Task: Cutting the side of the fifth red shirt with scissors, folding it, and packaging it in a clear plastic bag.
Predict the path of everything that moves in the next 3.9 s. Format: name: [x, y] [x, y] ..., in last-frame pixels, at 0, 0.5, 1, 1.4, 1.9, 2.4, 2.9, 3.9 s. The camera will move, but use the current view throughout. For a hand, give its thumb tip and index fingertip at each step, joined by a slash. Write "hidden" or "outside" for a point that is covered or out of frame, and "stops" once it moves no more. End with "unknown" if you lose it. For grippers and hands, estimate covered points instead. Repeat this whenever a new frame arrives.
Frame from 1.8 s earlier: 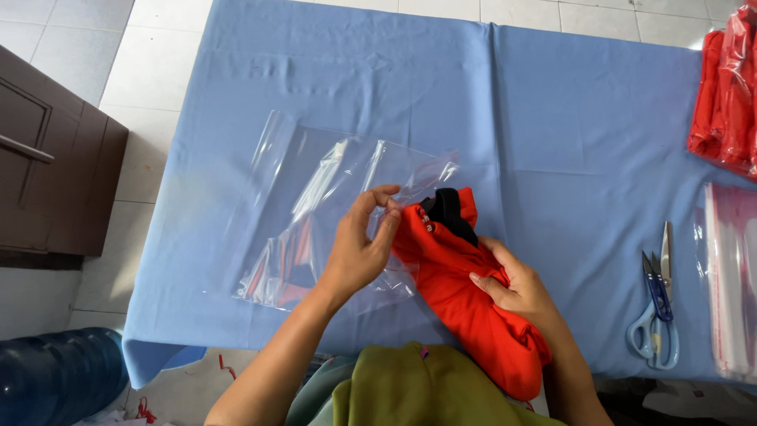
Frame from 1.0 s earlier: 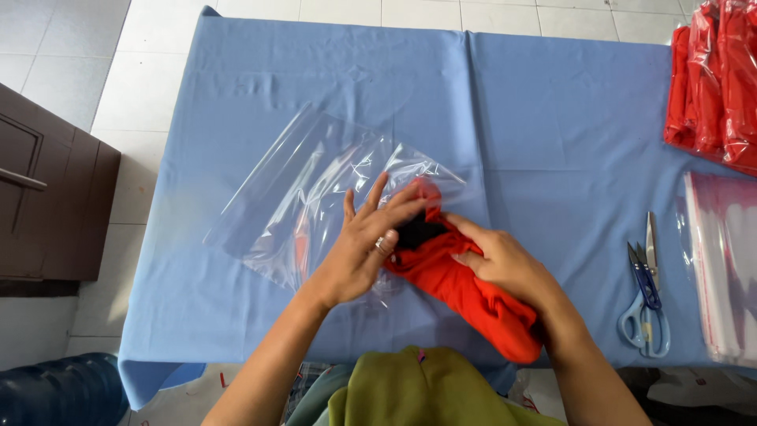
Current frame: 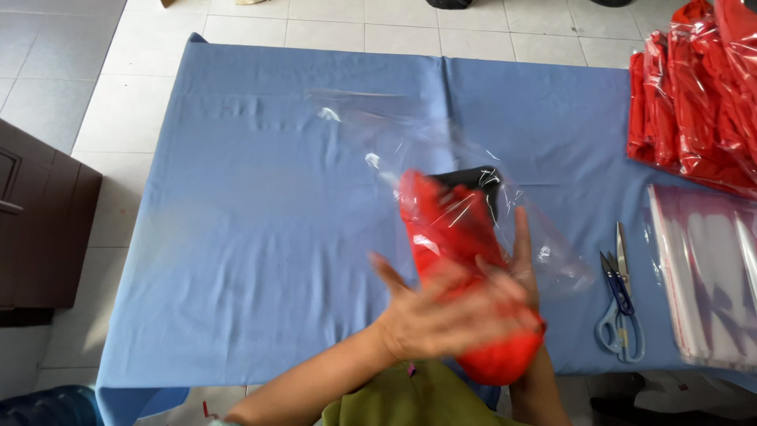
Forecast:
red polo shirt with black collar: [464, 266] [493, 253] [538, 260] [552, 261] [655, 267] [617, 257] [461, 262] [466, 264]
clear plastic bag: [455, 207] [524, 224] [549, 236] [551, 242] [643, 255] [623, 245] [471, 261] [472, 267]
left hand: [494, 321]/[520, 314] [511, 342]/[539, 311] [510, 336]/[477, 258] [477, 314]/[490, 278] [474, 378]/[484, 359] [379, 327]/[382, 284] [357, 220]/[368, 204] [375, 227]/[383, 220]
right hand: [487, 261]/[503, 215] [483, 281]/[469, 259] [456, 359]/[460, 314] [529, 305]/[528, 287] [635, 272]/[642, 245] [612, 265]/[618, 236] [464, 274]/[445, 238] [442, 251]/[470, 226]

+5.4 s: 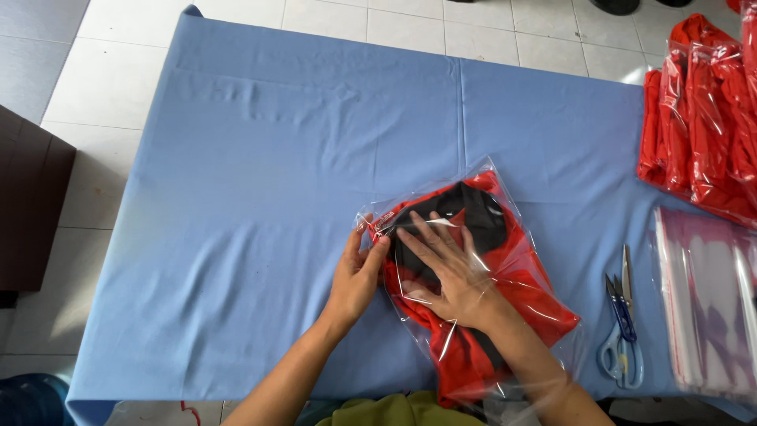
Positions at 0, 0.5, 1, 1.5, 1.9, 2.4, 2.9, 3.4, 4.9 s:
red polo shirt with black collar: [471, 278] [461, 277] [437, 263] [433, 252] [441, 247] [435, 234] [453, 241] stops
clear plastic bag: [473, 284] [465, 283] [444, 273] [435, 261] [443, 259] [438, 244] [453, 251] stops
left hand: [387, 244]/[377, 223] [414, 262]/[356, 218] [394, 246]/[339, 203] [455, 421]/[477, 403] [457, 403]/[468, 358] [468, 402]/[472, 349] [467, 407]/[465, 361] stops
right hand: [406, 296]/[403, 237] [405, 287]/[389, 229] [438, 296]/[440, 241] [436, 361]/[434, 287] [478, 341]/[459, 294] [464, 314]/[450, 268] [478, 329]/[462, 277] [413, 262]/[416, 212] [388, 199]/[417, 196]

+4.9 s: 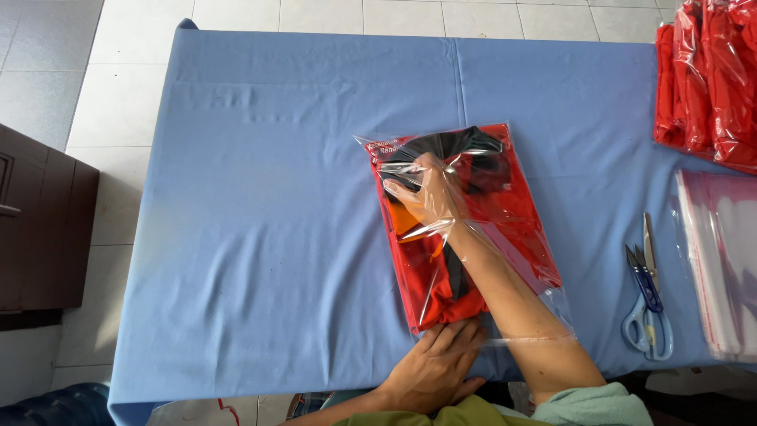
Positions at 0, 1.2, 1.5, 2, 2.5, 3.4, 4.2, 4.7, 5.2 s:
left hand: [486, 387]/[483, 340] [485, 387]/[480, 347] [486, 388]/[485, 338] [485, 387]/[485, 336] [485, 387]/[485, 337] [483, 407]/[504, 404] [447, 284]/[425, 233] [445, 198]/[431, 157] [447, 204]/[430, 158]
right hand: [389, 189]/[418, 184] [408, 164]/[403, 143] [412, 170]/[402, 159] [381, 205]/[373, 169] [395, 226]/[388, 180] [468, 275]/[474, 269] [468, 310]/[498, 253] [484, 206]/[498, 171] [475, 205]/[480, 205]

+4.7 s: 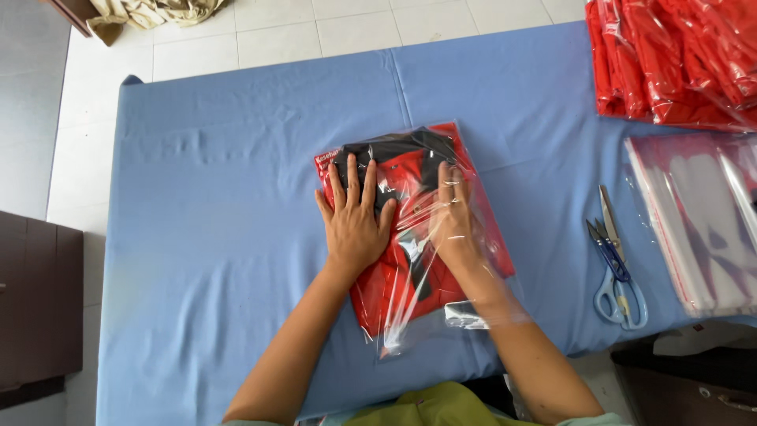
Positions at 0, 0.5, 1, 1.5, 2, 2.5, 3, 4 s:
red polo shirt with black collar: [414, 227] [414, 226] [414, 228] [416, 247] [413, 242] [414, 239] [415, 244] [370, 176]
clear plastic bag: [418, 239] [418, 237] [417, 237] [416, 257] [414, 257] [416, 253] [417, 255] [375, 190]
left hand: [395, 208]/[376, 170] [399, 213]/[375, 171] [447, 188]/[449, 153] [381, 207]/[366, 168] [325, 206]/[310, 180] [342, 212]/[324, 187] [366, 297]/[366, 316] [388, 262]/[359, 213]
right hand: [438, 208]/[445, 172] [429, 209]/[434, 207] [429, 242]/[439, 198] [430, 295]/[447, 244] [419, 317]/[425, 263] [418, 342]/[428, 280] [406, 379]/[402, 311] [445, 278]/[439, 264]

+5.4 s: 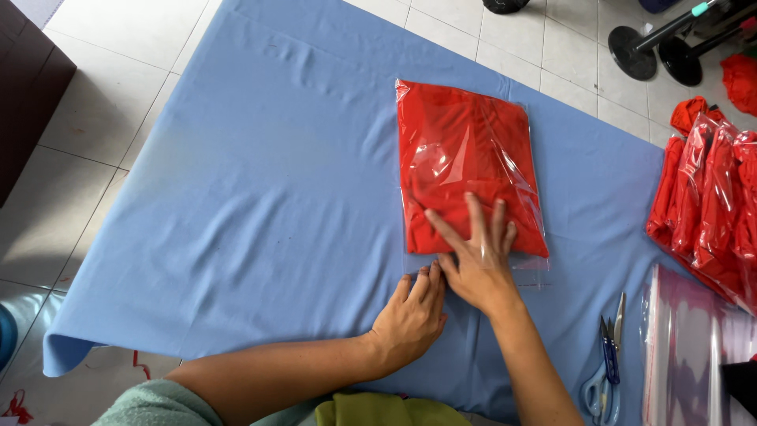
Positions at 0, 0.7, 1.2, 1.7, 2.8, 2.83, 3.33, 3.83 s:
red polo shirt with black collar: [467, 172] [465, 172] [467, 175] [472, 174] [467, 173] [468, 173] [469, 175] [474, 190]
clear plastic bag: [468, 183] [467, 184] [467, 190] [471, 187] [466, 188] [467, 188] [467, 189] [473, 203]
thin adhesive backing strip: hidden hidden hidden [469, 289] [463, 292] [463, 292] outside hidden
left hand: [448, 319]/[443, 280] [443, 324]/[441, 282] [486, 334]/[487, 321] [505, 260]/[526, 228] [503, 265]/[525, 239] [503, 265]/[525, 239] [501, 268]/[525, 240] [464, 287]/[496, 271]
right hand: [445, 261]/[432, 218] [464, 260]/[465, 225] [503, 297]/[498, 286] [493, 311]/[491, 305] [476, 299]/[472, 304] [476, 300]/[472, 306] outside outside

